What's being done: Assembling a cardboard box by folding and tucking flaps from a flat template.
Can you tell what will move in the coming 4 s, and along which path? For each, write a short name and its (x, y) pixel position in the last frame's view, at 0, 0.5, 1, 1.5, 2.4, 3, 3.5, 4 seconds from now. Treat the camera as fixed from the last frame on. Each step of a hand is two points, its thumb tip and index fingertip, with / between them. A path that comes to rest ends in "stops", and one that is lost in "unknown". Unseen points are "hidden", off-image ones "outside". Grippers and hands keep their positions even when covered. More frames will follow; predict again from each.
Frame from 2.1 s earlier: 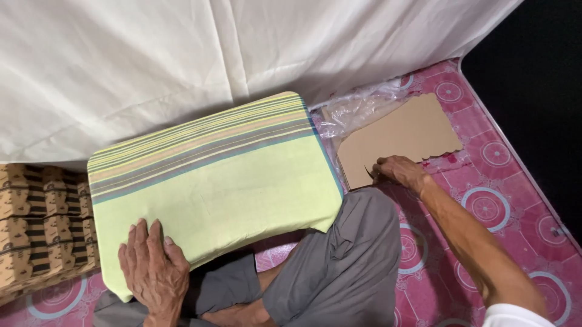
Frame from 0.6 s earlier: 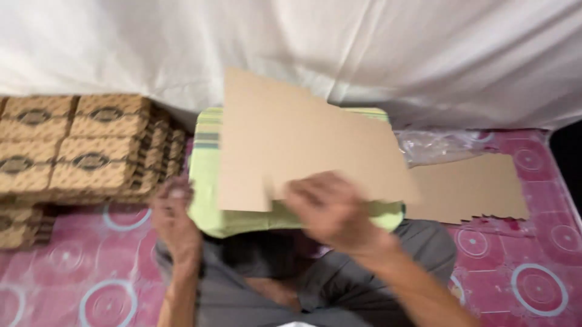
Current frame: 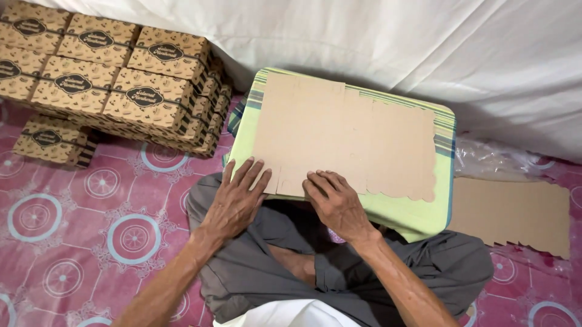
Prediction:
left hand: (262, 193)/(270, 168) (267, 192)/(269, 168) (264, 158)/(268, 146) (258, 141)/(262, 138) (266, 160)/(256, 153) (285, 173)/(292, 157) (290, 178)/(291, 155) (302, 178)/(301, 157)
right hand: (310, 191)/(304, 178) (318, 164)/(321, 167) (312, 151)/(314, 146) (299, 166)/(295, 160) (282, 193)/(279, 159) (287, 195)/(286, 167) (312, 202)/(318, 168) (380, 193)/(381, 170)

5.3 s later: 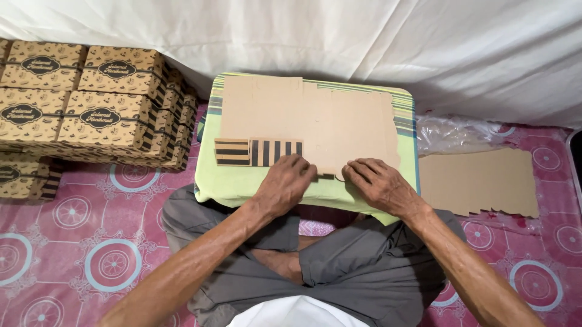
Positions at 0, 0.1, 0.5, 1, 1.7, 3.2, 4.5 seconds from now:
flat cardboard box template with one printed side: (308, 130) (303, 132) (300, 138) (299, 140) (301, 136) stops
left hand: (307, 172)/(310, 170) (302, 167)/(305, 168) (300, 169)/(297, 158) (310, 178)/(299, 155) (292, 175)/(290, 154) (342, 170)/(338, 164) (344, 175)/(340, 165)
right hand: (351, 179)/(344, 167) (350, 180)/(342, 170) (321, 197)/(321, 177) (316, 198)/(320, 181) (366, 194)/(364, 174) (376, 175)/(379, 163) (363, 181)/(378, 170)

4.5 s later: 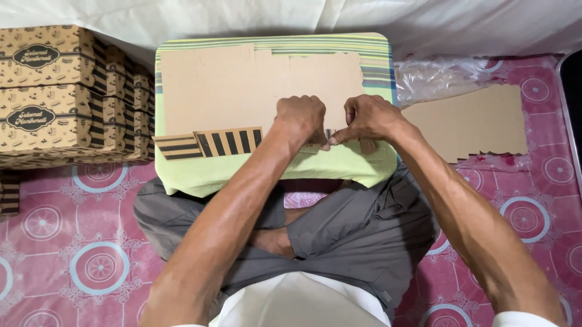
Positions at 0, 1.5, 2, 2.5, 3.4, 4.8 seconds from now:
flat cardboard box template with one printed side: (262, 102) (261, 99) (260, 97) (261, 96) (270, 114) (270, 122)
left hand: (314, 140)/(309, 129) (311, 141)/(303, 120) (292, 104)/(279, 93) (201, 78)/(183, 41) (212, 94)/(204, 54) (218, 95)/(220, 66)
right hand: (335, 143)/(351, 128) (358, 136)/(374, 78) (357, 117)/(382, 64) (318, 91)/(322, 47) (348, 95)/(333, 60) (269, 143)/(261, 106)

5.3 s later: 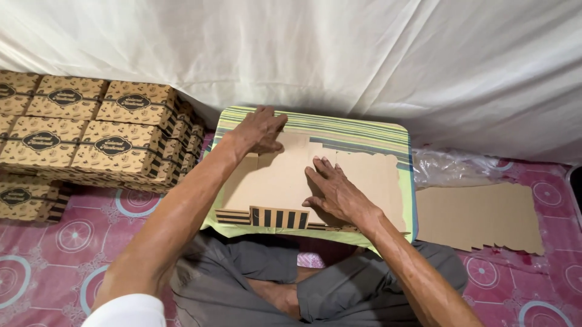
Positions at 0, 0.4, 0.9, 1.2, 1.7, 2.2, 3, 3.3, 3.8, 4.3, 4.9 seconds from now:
flat cardboard box template with one printed side: (309, 183) (308, 187) (310, 192) (307, 197) (311, 191) (315, 195) (313, 195) (314, 201) (313, 199) (312, 201) (306, 205)
left hand: (279, 150)/(281, 125) (280, 162)/(289, 160) (278, 206)/(287, 171) (276, 189)/(280, 163) (237, 179)/(237, 151) (311, 145)/(305, 142) (323, 165)/(327, 163) (317, 193)/(319, 177) (322, 198)/(325, 175) (347, 147)/(340, 154) (362, 178)/(359, 165)
right hand: (306, 203)/(306, 169) (303, 202)/(316, 159) (303, 214)/(291, 170) (291, 214)/(289, 176) (289, 210)/(285, 171) (327, 205)/(326, 175) (336, 201)/(342, 169) (333, 202)/(341, 162) (333, 200)/(333, 169) (377, 210)/(383, 184) (379, 203)/(384, 181)

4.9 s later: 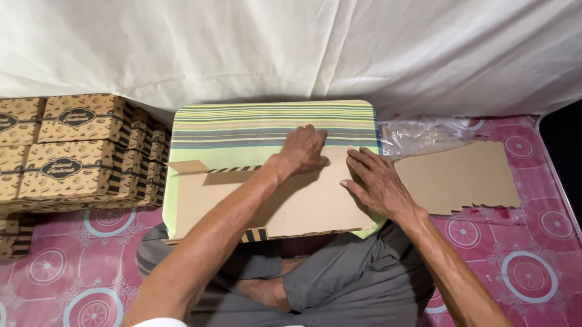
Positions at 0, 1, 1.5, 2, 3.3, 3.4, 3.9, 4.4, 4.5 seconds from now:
left hand: (325, 162)/(320, 148) (323, 198)/(336, 167) (313, 192)/(317, 161) (329, 195)/(335, 160) (167, 127)/(179, 142) (186, 142)/(191, 147) (220, 187)/(211, 165) (217, 184)/(208, 174) (221, 175)/(200, 169)
right hand: (343, 185)/(346, 161) (344, 182)/(339, 158) (346, 179)/(342, 156) (353, 162)/(345, 150) (377, 177)/(372, 170) (370, 152)/(363, 148) (331, 167)/(328, 157) (332, 177)/(335, 166) (334, 173)/(334, 163)

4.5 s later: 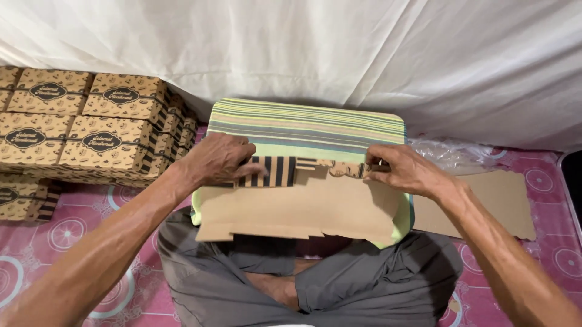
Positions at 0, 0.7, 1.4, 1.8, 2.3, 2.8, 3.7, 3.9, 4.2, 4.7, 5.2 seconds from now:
flat cardboard box template with one printed side: (296, 200) (297, 191) (300, 173) (301, 162) (305, 163) (305, 170) stops
left hand: (260, 169)/(240, 161) (258, 165)/(237, 149) (254, 151)/(241, 140) (250, 163)/(252, 149) (243, 172)/(251, 157) (250, 182)/(259, 165) (270, 222)/(274, 183) (269, 220)/(274, 183) (270, 221)/(274, 183) (270, 222)/(277, 186) (288, 203)/(285, 186)
right hand: (369, 183)/(370, 173) (381, 192)/(359, 165) (376, 172)/(341, 165) (384, 172)/(342, 175) (376, 188)/(340, 186) (352, 210)/(331, 204) (296, 241)/(291, 208) (301, 234)/(310, 202) (374, 218)/(362, 207) (371, 215)/(366, 209) (304, 236)/(308, 205)

